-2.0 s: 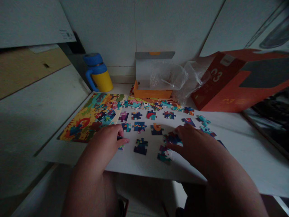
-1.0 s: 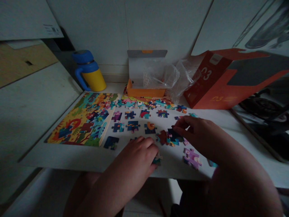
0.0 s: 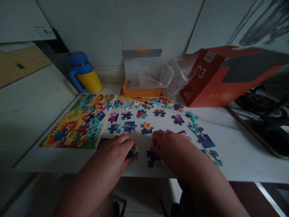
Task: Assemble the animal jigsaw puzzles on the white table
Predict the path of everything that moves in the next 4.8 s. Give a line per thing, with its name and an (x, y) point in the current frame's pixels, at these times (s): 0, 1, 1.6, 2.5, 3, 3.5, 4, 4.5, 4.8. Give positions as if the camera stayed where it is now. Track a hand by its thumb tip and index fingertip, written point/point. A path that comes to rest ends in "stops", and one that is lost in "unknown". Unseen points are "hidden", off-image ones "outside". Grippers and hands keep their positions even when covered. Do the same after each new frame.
navy puzzle piece with red and teal marks: (154, 159) (157, 154) (151, 153) (147, 148) stops
teal and pink puzzle piece: (169, 142) (169, 142) (168, 139) (166, 153) (166, 153) (166, 153) hidden hidden hidden
red-brown puzzle piece: (160, 136) (162, 133) (160, 122) (158, 122) (159, 122) (162, 129) (157, 129) stops
left hand: (127, 157)/(133, 153) (155, 158)/(158, 153) (146, 158)/(154, 154) unknown
right hand: (156, 147)/(155, 145) (169, 140)/(166, 136) (168, 135)/(164, 135) (157, 133)/(157, 121) (159, 132)/(158, 122) (163, 132)/(163, 132) (149, 167)/(150, 183) (142, 169)/(139, 185) (142, 159)/(144, 173)

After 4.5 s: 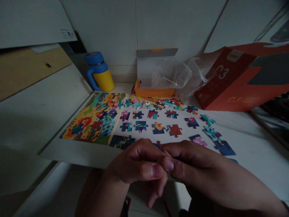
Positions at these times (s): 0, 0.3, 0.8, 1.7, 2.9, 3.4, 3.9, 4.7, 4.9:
left hand: (162, 172)/(155, 191) (171, 172)/(162, 181) (173, 170)/(161, 178) (173, 159)/(165, 169) (165, 138)/(160, 141) (167, 145)/(162, 142) (168, 146)/(166, 140) (166, 149)/(166, 140) (165, 150)/(169, 142)
right hand: (164, 169)/(158, 186) (163, 159)/(162, 174) (163, 157)/(160, 170) (161, 146)/(165, 166) (162, 128)/(170, 141) (162, 130)/(169, 146) (161, 132)/(168, 149) (165, 128)/(171, 145) (168, 130)/(174, 147)

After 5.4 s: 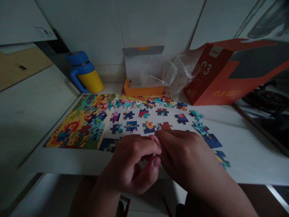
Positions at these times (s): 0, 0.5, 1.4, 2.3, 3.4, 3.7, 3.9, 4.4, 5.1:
left hand: (159, 161)/(163, 153) (156, 164)/(158, 159) (155, 161)/(148, 164) unknown
right hand: (153, 143)/(161, 154) (155, 151)/(159, 157) (156, 150)/(159, 157) (147, 158)/(151, 170) (144, 190)/(158, 199) (148, 185)/(161, 200) (150, 180)/(163, 197) (152, 181)/(165, 192) (152, 176)/(160, 186)

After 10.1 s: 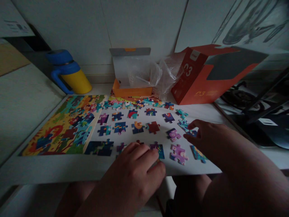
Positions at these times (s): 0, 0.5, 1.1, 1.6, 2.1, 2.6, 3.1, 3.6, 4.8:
teal and pink puzzle piece: (158, 150) (152, 139) (148, 136) stops
pink-purple monster puzzle piece: (178, 154) (178, 154) (177, 149) (165, 149) (167, 148) (165, 145) (165, 146) (165, 145) (166, 137)
purple monster puzzle piece with navy edge: (173, 135) (173, 135) (170, 132) (175, 136) (174, 135) (178, 142) (177, 146) (176, 146) (177, 137)
left hand: (159, 171)/(161, 171) (148, 147)/(153, 144) (196, 185)/(192, 164) (174, 167)/(174, 164) (178, 188)/(173, 159) (171, 176)/(169, 155) (172, 177)/(169, 156) (170, 174)/(169, 156) (177, 173)/(173, 150)
right hand: (186, 134)/(189, 130) (173, 139)/(179, 131) (170, 138)/(172, 129) (174, 128)/(179, 130) (172, 135)/(178, 134) (177, 139)/(176, 137) (175, 144)/(180, 144) (173, 144)/(178, 142) (178, 140)/(180, 140)

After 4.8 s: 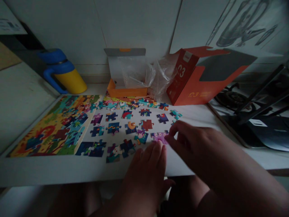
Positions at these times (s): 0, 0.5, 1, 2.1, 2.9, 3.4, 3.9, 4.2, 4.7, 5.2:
turquoise puzzle piece: (176, 115) (176, 115) (176, 115) (177, 113) (155, 119) (153, 125) (149, 136) (148, 140) stops
left hand: (169, 174)/(165, 151) (184, 205)/(165, 198) (179, 205)/(167, 198) (182, 203)/(170, 200) (183, 204)/(169, 199) (157, 158)/(157, 151) (146, 145)/(146, 132) (145, 147)/(148, 134) (143, 146)/(148, 140) (144, 145)/(147, 140)

